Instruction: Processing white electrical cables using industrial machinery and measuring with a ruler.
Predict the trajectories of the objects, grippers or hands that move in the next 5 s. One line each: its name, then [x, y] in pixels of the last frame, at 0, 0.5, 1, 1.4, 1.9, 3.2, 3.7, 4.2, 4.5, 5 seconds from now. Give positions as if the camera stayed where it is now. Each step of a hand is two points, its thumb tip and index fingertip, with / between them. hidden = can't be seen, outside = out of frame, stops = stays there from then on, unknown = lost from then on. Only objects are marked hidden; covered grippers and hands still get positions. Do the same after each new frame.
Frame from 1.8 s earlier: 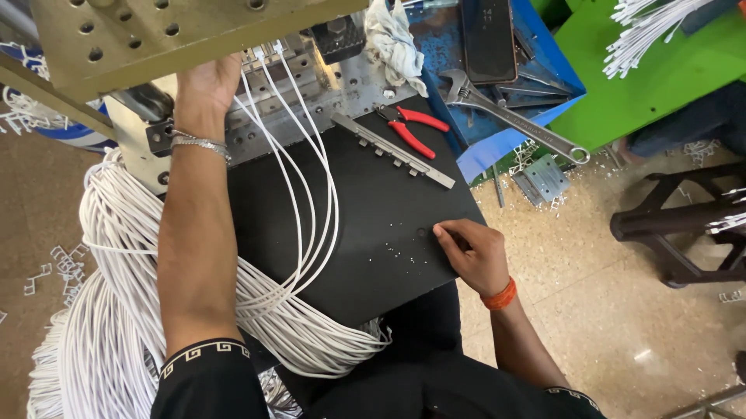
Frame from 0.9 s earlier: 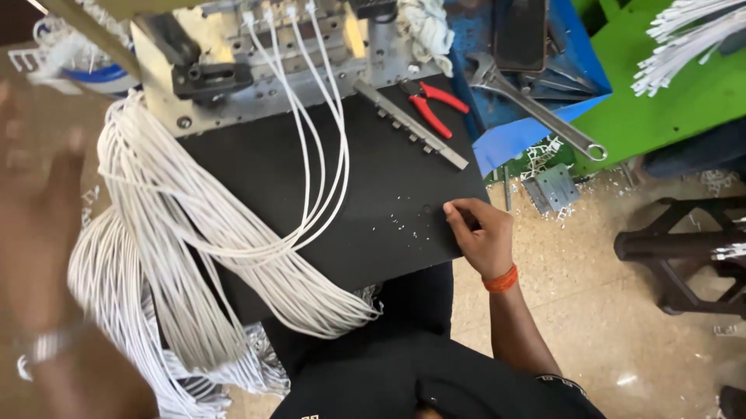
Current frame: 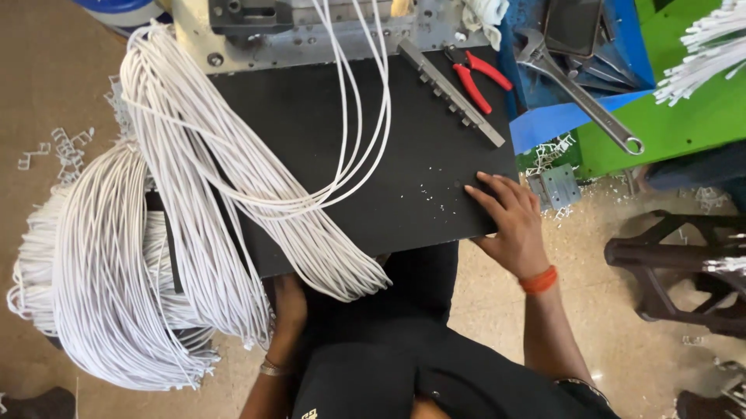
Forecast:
slotted metal jig bar: [452, 93] [452, 100] [454, 130] [453, 131] stops
bunch of three white cables: hidden [291, 264] [287, 262] [282, 262] [285, 266] [287, 278] [295, 290] [424, 242] [426, 258] [444, 270]
left hand: [282, 268]/[288, 255] [311, 282]/[312, 275] [306, 273]/[317, 279] [297, 273]/[312, 269] [308, 273]/[318, 270] [318, 296]/[324, 298] [318, 307]/[341, 308] [458, 257]/[447, 246] [428, 263]/[421, 264] [501, 224]/[491, 198]
right hand: [475, 227]/[471, 187] [480, 151]/[484, 125] [492, 173]/[485, 163] [492, 173]/[486, 165] [492, 173]/[486, 166] [391, 285]/[376, 261] [362, 338]/[346, 319] [493, 231]/[512, 217] [510, 200]/[473, 184] [492, 210]/[476, 195]

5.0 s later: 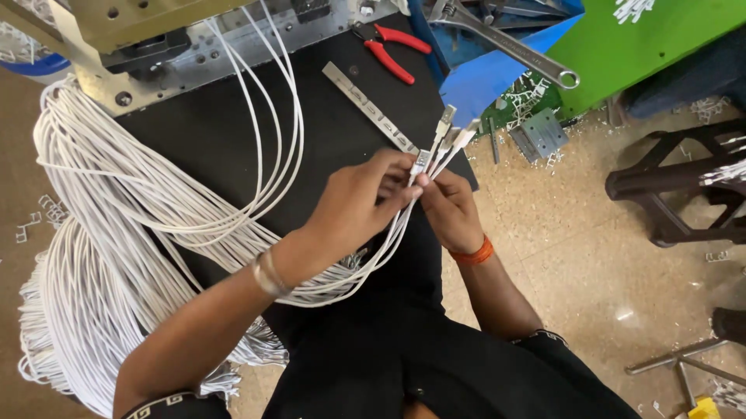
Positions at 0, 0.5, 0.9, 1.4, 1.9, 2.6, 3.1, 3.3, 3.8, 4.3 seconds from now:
slotted metal jig bar: [372, 111] [384, 111] [386, 117] [395, 128] [390, 119] [397, 125] [385, 116] [398, 130] [389, 117] [386, 115]
bunch of three white cables: [385, 253] [397, 243] [396, 241] [387, 246] [386, 245] [377, 254] [361, 248] stops
left hand: [419, 194]/[406, 168] [341, 87]/[341, 85] [344, 92]/[342, 94] [425, 96]/[433, 77] [370, 91]/[364, 95] [438, 92]/[442, 74] [404, 129]/[400, 133] [400, 113]/[394, 117] [390, 116]/[386, 120] [414, 127]/[404, 128]
right hand: [427, 177]/[409, 166] [447, 162]/[429, 174] [443, 163]/[425, 172] [450, 166]/[423, 160] [454, 162]/[427, 156] [458, 163]/[427, 159] [457, 164]/[427, 164] [456, 166]/[425, 165] [455, 165]/[424, 168] [448, 171]/[420, 177]

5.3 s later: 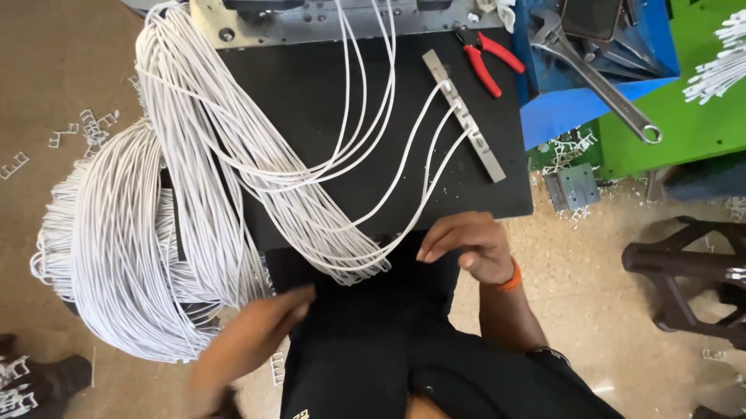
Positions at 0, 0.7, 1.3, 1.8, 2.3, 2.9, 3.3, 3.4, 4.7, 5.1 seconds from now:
slotted metal jig bar: [464, 115] [464, 115] [464, 115] [464, 115] [464, 115] [474, 125] [482, 125] [486, 124] [447, 85] [447, 85]
single white USB cable: hidden [242, 194] [288, 287] [341, 268] [421, 289] [451, 243] [446, 244] [446, 243] [368, 221] [368, 221]
left hand: [295, 312]/[308, 290] [256, 218]/[250, 196] [317, 323]/[317, 312] [367, 286]/[380, 264] [512, 221]/[524, 190] [502, 156]/[499, 154] [497, 152]/[496, 152] [507, 159]/[501, 159] [362, 47]/[329, 79] [358, 53]/[337, 71]
right hand: [464, 260]/[435, 258] [416, 286]/[405, 280] [380, 317]/[368, 307] [426, 293]/[416, 285] [446, 271]/[454, 244] [499, 185]/[515, 166] stops

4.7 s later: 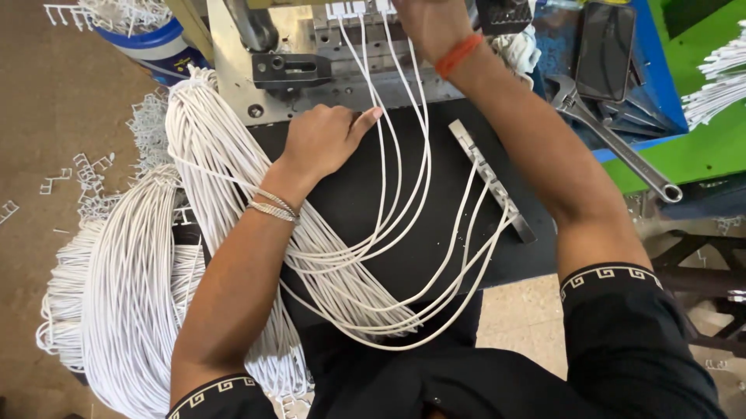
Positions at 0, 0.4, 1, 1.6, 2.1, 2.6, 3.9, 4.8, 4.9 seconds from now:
slotted metal jig bar: [492, 180] [492, 180] [492, 180] [492, 180] [492, 180] [487, 187] outside hidden hidden
slotted metal jig bar: hidden hidden hidden [350, 0] [479, 110] [484, 138] stops
bunch of four white cables: [385, 233] [385, 233] [385, 233] [387, 206] [153, 375] hidden hidden hidden hidden
bunch of three white cables: [443, 285] [443, 285] [443, 285] [443, 285] [443, 285] [418, 281] [364, 211] [374, 210] [376, 210]
single white USB cable: [425, 341] [425, 341] [425, 341] [425, 341] [425, 341] [430, 349] [389, 222] [396, 221] [397, 222]
left hand: [378, 113]/[341, 139] [373, 117]/[349, 131] [387, 106]/[357, 131] [372, 87]/[398, 95] [71, 372]/[113, 368] [327, 285]/[320, 246] [397, 90]/[386, 126] [361, 45]/[355, 7] [368, 43]/[357, 10]

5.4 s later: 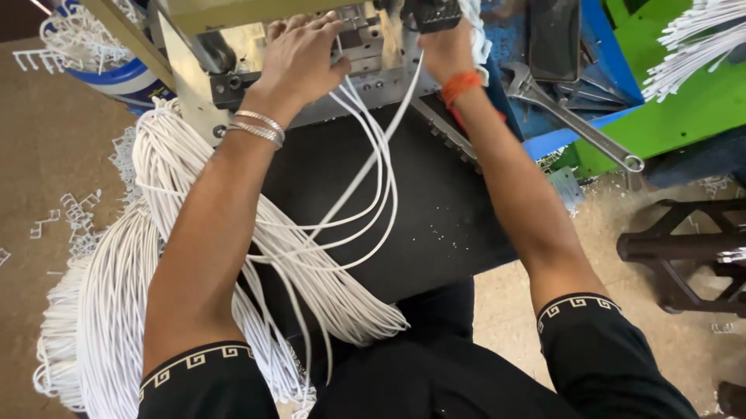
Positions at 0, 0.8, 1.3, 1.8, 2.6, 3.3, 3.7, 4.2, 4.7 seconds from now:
bunch of three white cables: [364, 227] [355, 224] [357, 225] [357, 227] [355, 223] [358, 219] [363, 219] [354, 214] [353, 206]
single white USB cable: [344, 200] [361, 208] [365, 209] [367, 211] [365, 204] hidden hidden hidden hidden
left hand: [344, 62]/[338, 21] [313, 37]/[296, 26] [311, 49]/[292, 26] [309, 49]/[292, 27] [306, 45]/[289, 25] [359, 60]/[345, 21] [361, 54]/[343, 15] [307, 40]/[290, 28] [307, 60]/[289, 32]
right hand: [419, 26]/[417, 13] [359, 24]/[359, 12] [358, 23]/[360, 20] [353, 33]/[353, 17] [353, 10]/[358, 3] [353, 20]/[354, 13] [362, 11]/outside [351, 13]/[351, 8] [309, 4]/outside

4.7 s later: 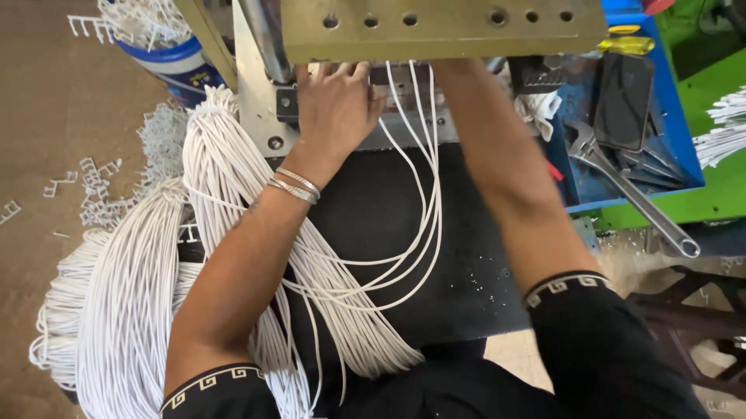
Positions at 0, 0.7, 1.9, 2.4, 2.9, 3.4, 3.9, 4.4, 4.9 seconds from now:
slotted metal jig bar: [503, 190] [503, 190] [503, 190] [503, 190] [503, 190] [503, 190] [504, 180] [490, 210] [496, 215]
bunch of three white cables: [414, 256] [403, 266] stops
small bunch of white cables: hidden hidden hidden hidden hidden hidden [321, 324] [321, 341] [316, 386]
left hand: [378, 93]/[366, 63] [386, 74]/[378, 43] [362, 5]/[365, 7] [302, 119]/[313, 96] [344, 377]/[341, 351] [315, 314]/[309, 305] [337, 348]/[334, 340] [340, 361]/[334, 359] [324, 394]/[338, 395]
right hand: [382, 33]/[381, 19] [494, 242]/[488, 219] [481, 279]/[479, 268] [477, 279]/[476, 270] [481, 277]/[481, 269] [497, 296]/[487, 265] [523, 236]/[539, 215] [514, 260]/[517, 245] [378, 418]/[351, 370]

